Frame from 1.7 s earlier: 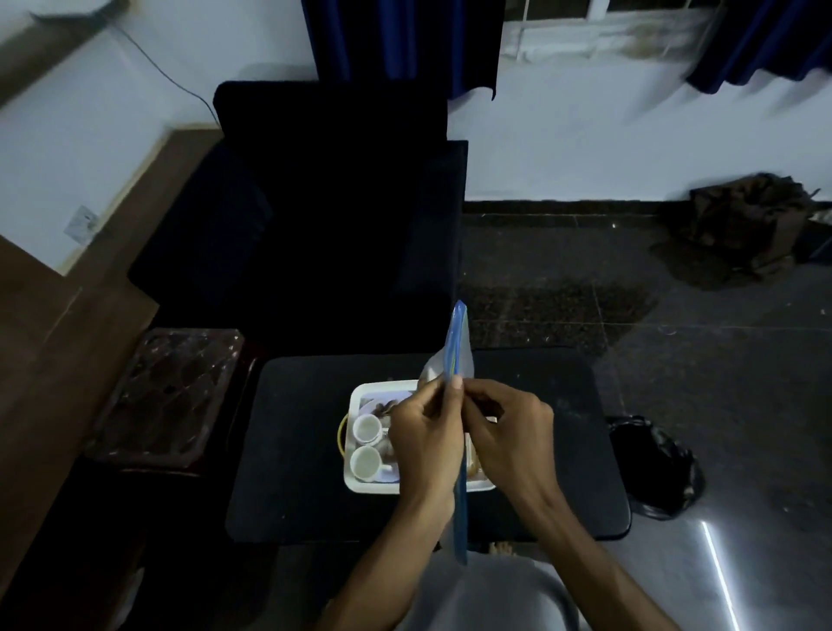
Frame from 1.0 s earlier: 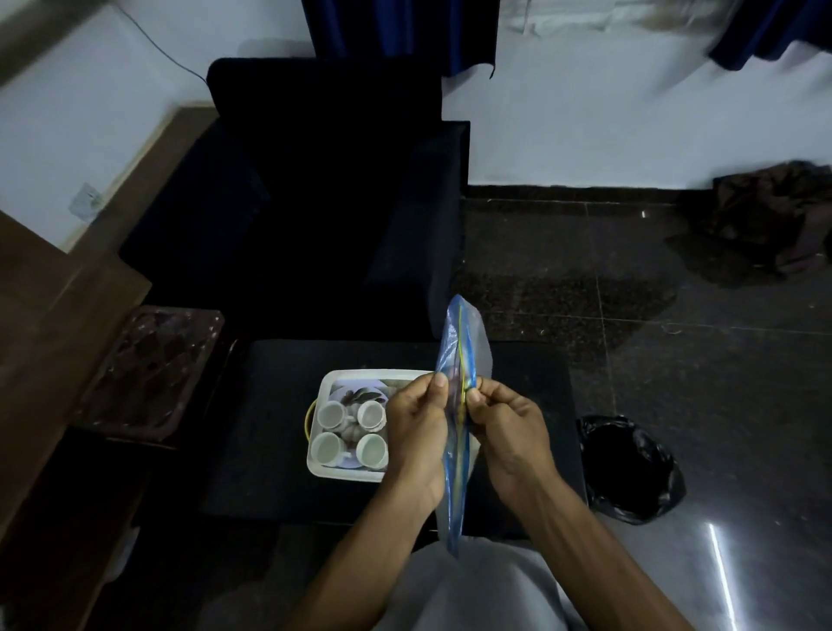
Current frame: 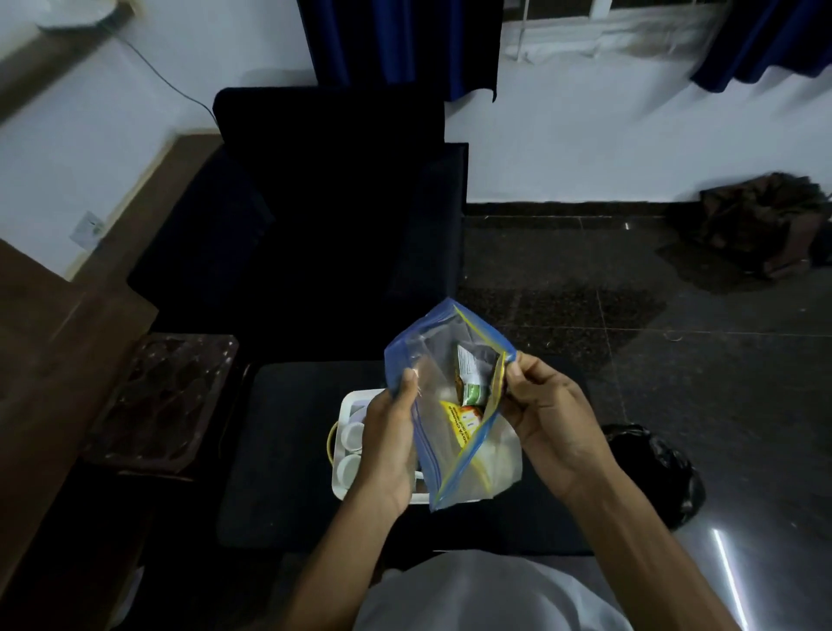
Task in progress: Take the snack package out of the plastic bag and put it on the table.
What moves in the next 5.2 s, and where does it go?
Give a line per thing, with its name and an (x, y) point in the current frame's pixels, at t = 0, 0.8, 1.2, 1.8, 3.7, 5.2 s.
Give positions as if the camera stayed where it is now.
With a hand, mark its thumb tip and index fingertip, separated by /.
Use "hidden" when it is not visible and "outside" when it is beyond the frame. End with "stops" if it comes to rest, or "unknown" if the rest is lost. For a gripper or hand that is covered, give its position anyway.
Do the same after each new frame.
clear zip bag with blue seal: (452, 406) (416, 450) (376, 469) (304, 488) hidden (270, 484)
green snack packet: (473, 377) hidden hidden (388, 464) (530, 431) (530, 431)
yellow Zoff soya chunks packet: (463, 424) (409, 460) (375, 476) (321, 511) hidden (302, 448)
dark red mixture snack packet: (485, 426) (422, 467) (375, 480) hidden hidden (249, 491)
left hand: (413, 370)/(436, 372) (373, 394)/(404, 393) (330, 407)/(366, 401) (274, 434)/(308, 437) unknown
right hand: (502, 368)/(487, 364) (421, 420)/(410, 405) (387, 425)/(378, 407) (326, 490)/(319, 470) unknown

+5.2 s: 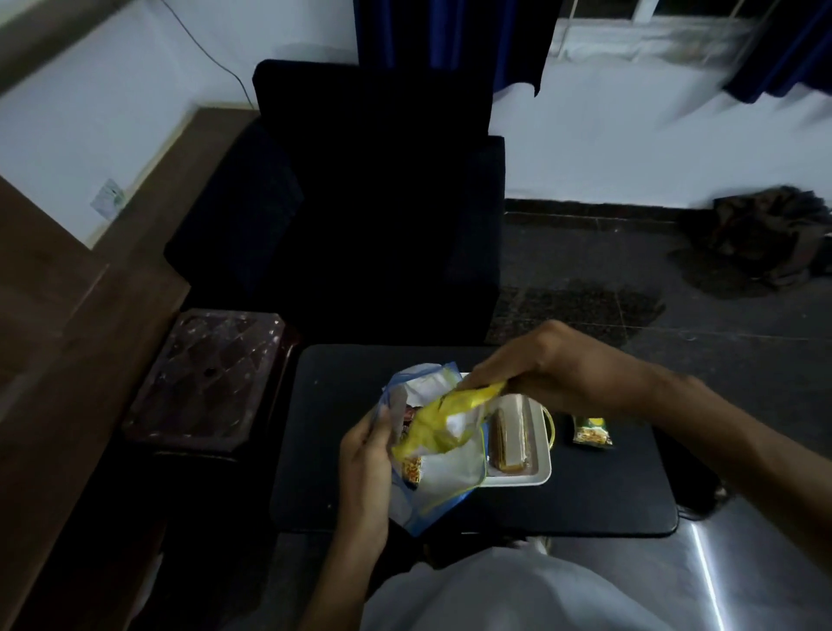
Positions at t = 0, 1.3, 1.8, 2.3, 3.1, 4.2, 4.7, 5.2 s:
clear zip bag with blue seal: (432, 449) hidden (556, 464) (516, 467) (471, 476) (564, 483) (574, 494) (584, 505)
yellow Zoff soya chunks packet: (445, 416) hidden (619, 424) stops
dark red mixture snack packet: (411, 455) hidden (541, 457) (471, 455) (463, 479) (658, 447) (605, 475) (588, 476)

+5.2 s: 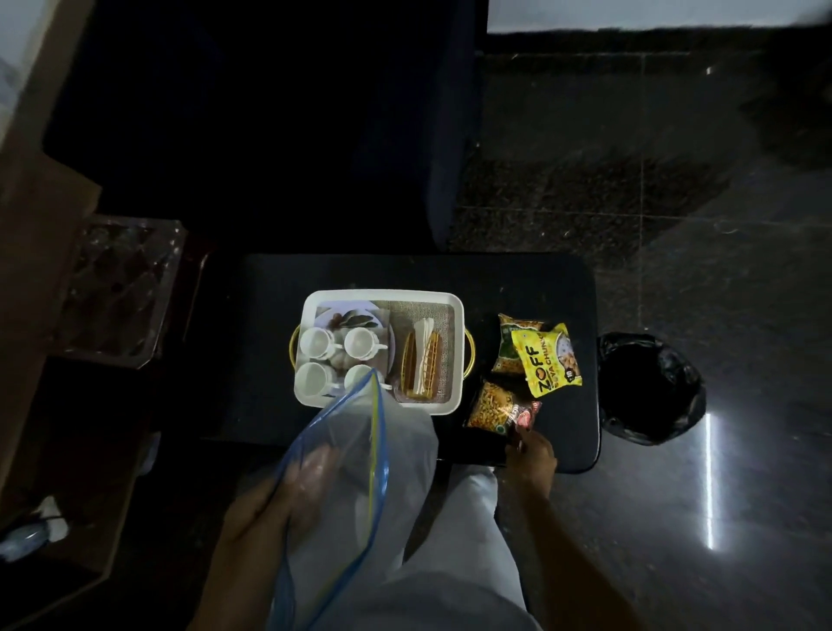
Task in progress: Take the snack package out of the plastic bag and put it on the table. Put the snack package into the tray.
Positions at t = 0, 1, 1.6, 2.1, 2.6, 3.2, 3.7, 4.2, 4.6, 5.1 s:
clear zip bag with blue seal: (354, 501) (374, 421) (514, 396) (529, 417) (549, 439) (676, 416) (637, 385) (616, 386) stops
left hand: (308, 472)/(326, 462) (287, 518)/(333, 462) (399, 474)/(416, 428) (602, 503)/(558, 444) (574, 446)/(572, 415) (706, 406)/(691, 402) (642, 393)/(644, 387) (645, 412)/(644, 400) (619, 403)/(613, 383) (531, 376)/(520, 375)
right hand: (511, 448)/(517, 429) (299, 474)/(295, 440) (590, 446)/(656, 422) (562, 550)/(545, 468) (536, 523)/(609, 407) (680, 439)/(705, 382) (652, 413)/(653, 369) (649, 413)/(646, 388) (625, 395)/(626, 382) (572, 398)/(576, 382)

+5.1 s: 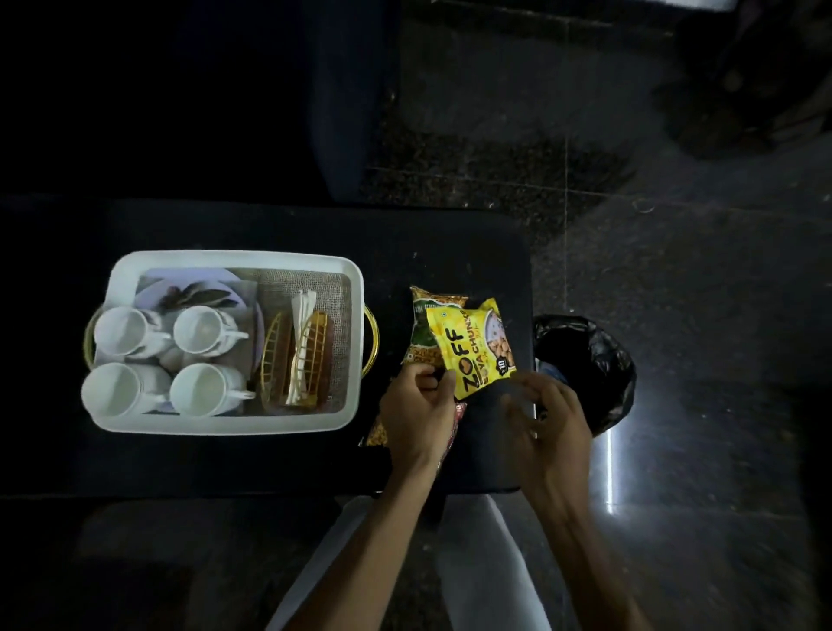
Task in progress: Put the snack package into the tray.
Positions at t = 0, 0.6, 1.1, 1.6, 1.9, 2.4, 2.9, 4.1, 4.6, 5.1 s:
green snack packet: (429, 325) (429, 325) (429, 325) (429, 325) (429, 325) (429, 325) (429, 325) (434, 317) (400, 276) (263, 212)
yellow Zoff soya chunks packet: (471, 347) (513, 329) (520, 333) (244, 241) (147, 231) (153, 257) stops
left hand: (454, 370)/(438, 369) (514, 356)/(507, 347) (486, 310)/(497, 308) (177, 261)/(178, 242) (110, 243)/(103, 229) (121, 266)/(119, 261) (113, 260)/(101, 227) (426, 328)/(420, 318) (375, 283)/(364, 233) (245, 227)/(242, 210)
right hand: (510, 400)/(514, 376) (566, 379)/(571, 358) (517, 365)/(518, 319) (225, 255)/(249, 236) (151, 233)/(161, 229) (158, 262)/(190, 252) (215, 262)/(250, 228) (435, 324)/(453, 309) (401, 297)/(417, 218) (250, 228)/(278, 204)

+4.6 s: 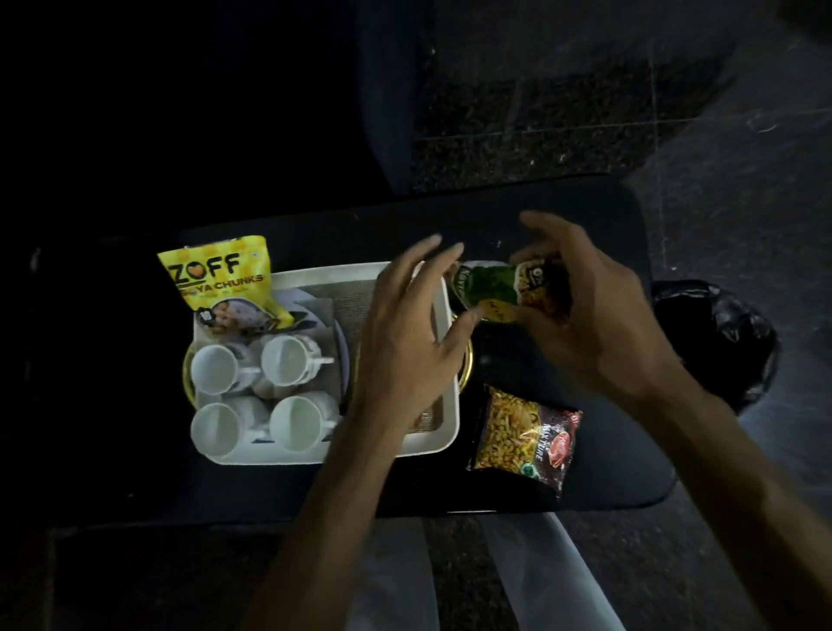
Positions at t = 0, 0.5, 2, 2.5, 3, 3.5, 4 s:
green snack packet: (504, 288) (334, 236) (308, 276) stops
dark red mixture snack packet: (526, 440) (526, 440) (526, 440) (528, 433) (555, 411) (475, 270) (402, 259)
left hand: (477, 303)/(456, 243) (322, 258)/(314, 237) (458, 426)/(460, 385) (514, 465)/(510, 428) (537, 418)/(517, 340) (436, 273)/(419, 248) (352, 278)/(355, 261)
right hand: (509, 314)/(524, 216) (329, 262)/(354, 225) (477, 421)/(499, 387) (542, 450)/(567, 430) (551, 423)/(562, 394) (459, 297)/(488, 261) (407, 272)/(423, 255)

